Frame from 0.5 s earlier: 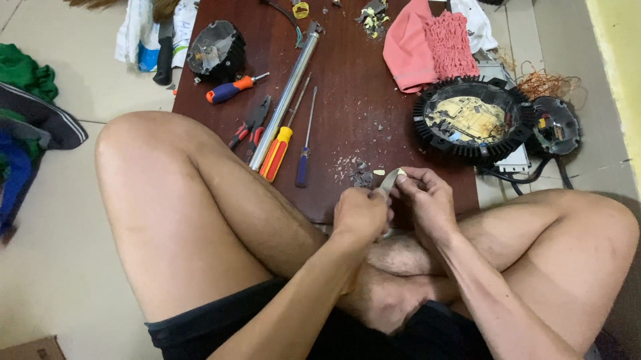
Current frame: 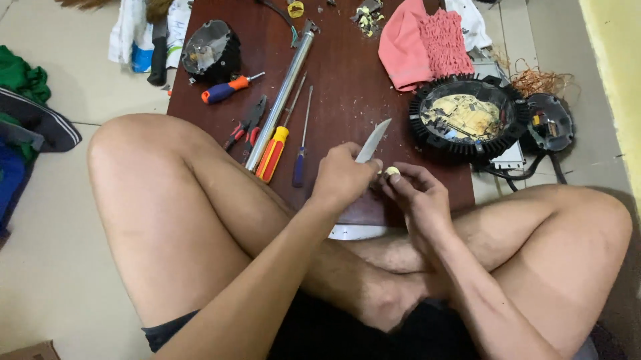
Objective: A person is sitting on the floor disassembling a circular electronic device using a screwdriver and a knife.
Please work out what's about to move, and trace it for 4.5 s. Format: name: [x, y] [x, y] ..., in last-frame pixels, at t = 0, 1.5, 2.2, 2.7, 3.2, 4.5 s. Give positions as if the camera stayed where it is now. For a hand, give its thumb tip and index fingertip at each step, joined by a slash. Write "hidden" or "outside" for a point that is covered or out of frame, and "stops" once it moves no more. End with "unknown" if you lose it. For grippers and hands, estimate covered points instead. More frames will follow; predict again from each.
knife with orange handle: [359, 163] [368, 164] [367, 160] [363, 154] [368, 156] [360, 206]
small component wrapped in yellow tape: [392, 173] [378, 185] [383, 177] [394, 172] [393, 175] [402, 169]
left hand: [371, 163]/[365, 163] [388, 169]/[373, 182] [381, 168]/[377, 176] [397, 161]/[382, 168] [393, 171]/[385, 169] [379, 190]/[381, 211]
right hand: [391, 175]/[395, 165] [387, 182]/[387, 178] [394, 181]/[387, 170] [402, 176]/[397, 165] [401, 175]/[395, 166] [412, 169]/[400, 160]

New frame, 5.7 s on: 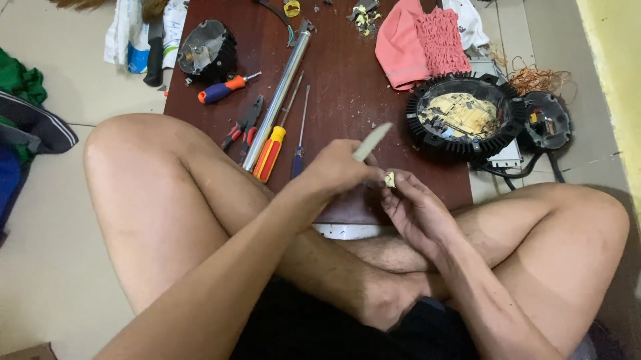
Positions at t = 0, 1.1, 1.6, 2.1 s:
knife with orange handle: [351, 165] [362, 172] [365, 179] [353, 175]
left hand: [381, 179]/[375, 169] [380, 182]/[366, 189] [397, 185]/[381, 187] [382, 177]/[379, 180]
right hand: [400, 177]/[394, 174] [385, 181]/[379, 180] [389, 182]/[388, 180] [392, 172]/[386, 167]

